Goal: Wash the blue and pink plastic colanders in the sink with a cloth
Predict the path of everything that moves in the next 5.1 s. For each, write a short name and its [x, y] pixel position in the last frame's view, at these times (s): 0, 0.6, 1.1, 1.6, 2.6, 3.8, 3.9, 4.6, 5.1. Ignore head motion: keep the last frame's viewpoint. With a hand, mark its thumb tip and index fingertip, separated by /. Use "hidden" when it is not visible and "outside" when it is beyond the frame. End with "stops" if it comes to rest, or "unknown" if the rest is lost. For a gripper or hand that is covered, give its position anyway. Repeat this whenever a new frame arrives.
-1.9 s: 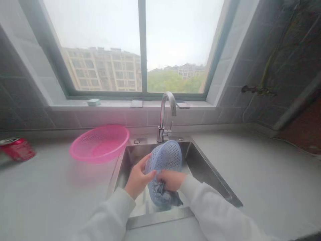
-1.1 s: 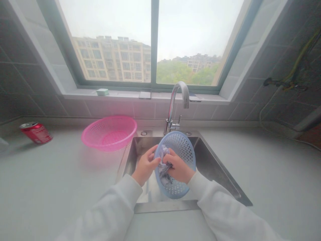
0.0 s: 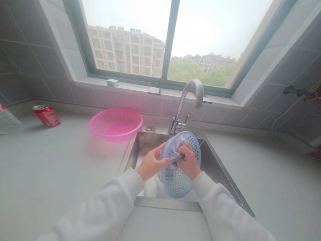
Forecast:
blue plastic colander: [180, 164] [173, 159] [175, 159] [178, 160] [173, 163] [175, 164] [176, 166] [174, 166] [178, 154]
white and purple checked cloth: [177, 151] [175, 164] [168, 172] [178, 150] [171, 183] [166, 183] [171, 187] [167, 187] [180, 163]
left hand: [172, 160]/[167, 143] [163, 148]/[160, 140] [163, 149]/[162, 140] [171, 162]/[169, 144] [167, 154]/[164, 142] [168, 155]/[166, 144] [168, 156]/[167, 145] [168, 153]/[164, 143] [170, 173]/[166, 143]
right hand: [177, 158]/[177, 156] [180, 161]/[175, 158] [170, 172]/[163, 171] [178, 152]/[178, 151] [174, 176]/[169, 175] [169, 179]/[168, 178] [174, 181]/[171, 180] [169, 182]/[165, 182] [176, 153]/[174, 155]

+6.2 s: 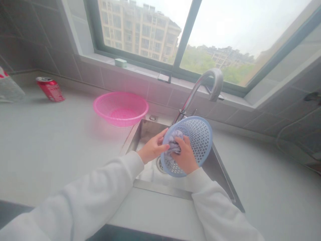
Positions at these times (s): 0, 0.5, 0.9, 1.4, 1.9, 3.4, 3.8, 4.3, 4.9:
blue plastic colander: [187, 146] [186, 147] [177, 145] [182, 142] [184, 150] [181, 148] [180, 151] [178, 149] [175, 155]
white and purple checked cloth: [174, 143] [184, 145] [171, 156] [171, 148] [188, 139] [169, 152] [182, 143] [170, 151] [177, 150]
left hand: [171, 145]/[172, 128] [176, 164]/[172, 133] [168, 141]/[161, 129] [172, 149]/[167, 130] [175, 157]/[174, 134] [172, 147]/[167, 131] [172, 150]/[170, 133] [171, 147]/[165, 131] [170, 147]/[169, 132]
right hand: [173, 152]/[171, 139] [178, 146]/[180, 140] [178, 157]/[170, 150] [169, 154]/[166, 148] [189, 142]/[191, 135] [171, 156]/[167, 152] [186, 147]/[185, 141] [170, 157]/[167, 151] [183, 152]/[179, 147]

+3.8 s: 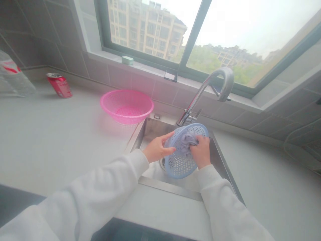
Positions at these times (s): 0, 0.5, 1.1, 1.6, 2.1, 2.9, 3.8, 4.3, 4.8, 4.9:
blue plastic colander: [185, 151] [183, 149] [179, 155] [179, 150] [181, 152] [181, 152] [183, 147] [188, 146] [189, 148] [183, 146]
white and purple checked cloth: [187, 143] [175, 150] [181, 150] [169, 161] [174, 149] [184, 140] [170, 154] [177, 146] [181, 145] [169, 156]
left hand: [177, 150]/[175, 133] [176, 147]/[170, 130] [175, 146]/[173, 131] [171, 140]/[171, 129] [174, 145]/[172, 131] [175, 143]/[175, 130] [175, 142]/[170, 131] [178, 147]/[173, 129] [178, 149]/[176, 132] [174, 144]/[172, 129]
right hand: [190, 147]/[189, 141] [174, 156]/[171, 151] [186, 152]/[182, 146] [176, 161]/[170, 158] [177, 155]/[172, 148] [188, 146]/[188, 139] [175, 157]/[170, 154] [178, 152]/[176, 149] [181, 150]/[179, 145] [174, 159]/[168, 155]

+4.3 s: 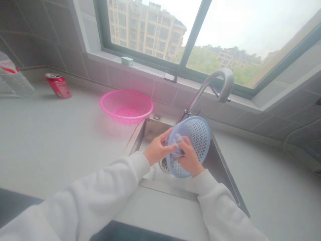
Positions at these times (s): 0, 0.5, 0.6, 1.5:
white and purple checked cloth: [177, 147] [181, 146] [169, 157] hidden
right hand: [178, 152]/[176, 150] [181, 151]/[179, 146] [174, 159]/[168, 156] unknown

